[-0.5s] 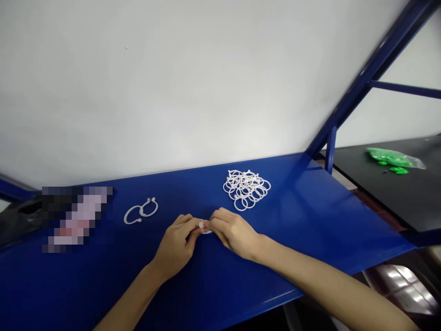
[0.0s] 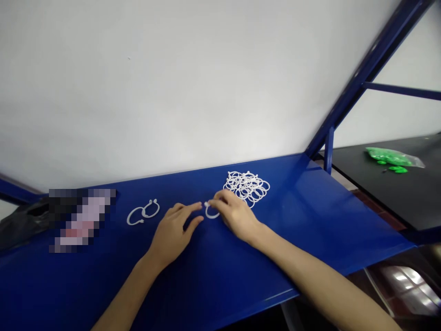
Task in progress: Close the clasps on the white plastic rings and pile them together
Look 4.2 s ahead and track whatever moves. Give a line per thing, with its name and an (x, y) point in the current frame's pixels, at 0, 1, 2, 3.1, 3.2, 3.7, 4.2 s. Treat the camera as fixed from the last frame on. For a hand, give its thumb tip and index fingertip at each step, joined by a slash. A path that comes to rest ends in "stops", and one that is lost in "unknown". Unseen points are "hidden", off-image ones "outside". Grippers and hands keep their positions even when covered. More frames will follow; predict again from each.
white plastic ring: (150, 210) (199, 211) (209, 221) (204, 227) (204, 227) (250, 178) hidden
white plastic ring: (136, 216) (136, 216) (136, 216) (136, 216) (136, 216) (181, 218) (185, 222)
left hand: (196, 215)/(198, 205) (196, 219)/(190, 230) (202, 216)/(203, 212) (197, 219)/(201, 222) (197, 219)/(202, 222) (177, 217)/(187, 210) (184, 216)/(191, 206)
right hand: (218, 205)/(211, 203) (208, 219)/(206, 215) (209, 213)/(211, 214) (209, 231)/(194, 227) (209, 232)/(193, 228) (252, 176)/(248, 174) (262, 176)/(261, 174)

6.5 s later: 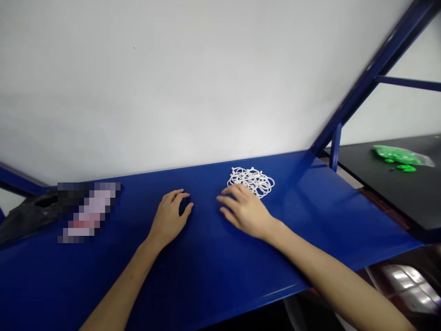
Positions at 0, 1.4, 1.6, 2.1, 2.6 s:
right hand: (222, 209)/(216, 200) (207, 247)/(200, 228) (207, 247)/(200, 228) (207, 247)/(200, 228) (236, 193)/(229, 189)

